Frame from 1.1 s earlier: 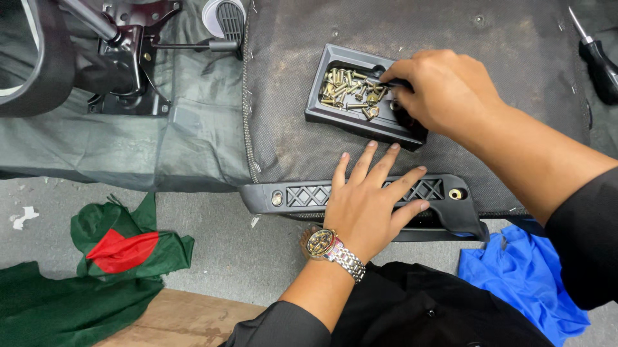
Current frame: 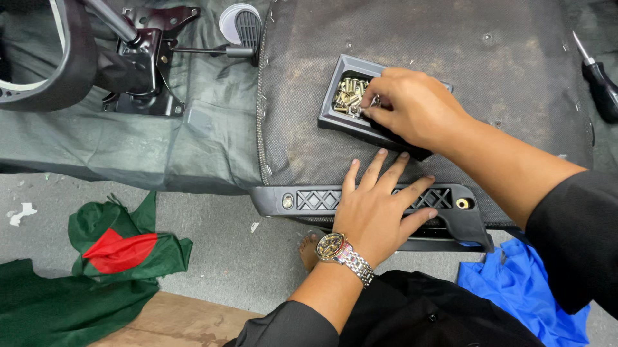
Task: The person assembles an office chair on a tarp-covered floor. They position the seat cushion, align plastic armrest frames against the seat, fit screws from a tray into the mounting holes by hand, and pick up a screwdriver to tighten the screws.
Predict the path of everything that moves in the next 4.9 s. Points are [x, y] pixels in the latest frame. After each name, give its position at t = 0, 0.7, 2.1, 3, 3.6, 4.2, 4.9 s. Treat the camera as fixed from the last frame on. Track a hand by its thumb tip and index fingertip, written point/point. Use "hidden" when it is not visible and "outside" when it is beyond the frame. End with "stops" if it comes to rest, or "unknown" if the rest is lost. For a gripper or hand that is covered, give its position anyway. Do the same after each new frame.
brass-colored screw: [375, 100] [466, 190] hidden hidden [461, 206] stops
left hand: [434, 213]/[432, 178] [435, 218]/[429, 175] [432, 222]/[427, 176] [431, 221]/[429, 173] [431, 220]/[427, 171] [431, 222]/[427, 174] [425, 208]/[447, 173]
right hand: [369, 114]/[369, 104] [478, 186]/[478, 176] [463, 211]/[469, 208] [455, 193]/[471, 182] [492, 174]/[491, 167] [457, 205]/[468, 201] [455, 199]/[474, 201]

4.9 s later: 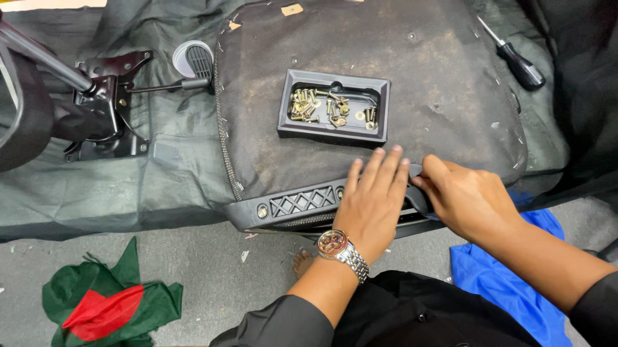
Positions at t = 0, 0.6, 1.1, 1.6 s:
black-handled screwdriver: [513, 56] [513, 56] [507, 62] [605, 53]
left hand: [393, 193]/[404, 158] [427, 192]/[412, 182] [429, 188]/[414, 180] [433, 187]/[417, 181]
right hand: [416, 179]/[433, 178] [495, 100]/[503, 96] [501, 91]/[523, 72] [574, 72]/[592, 59]

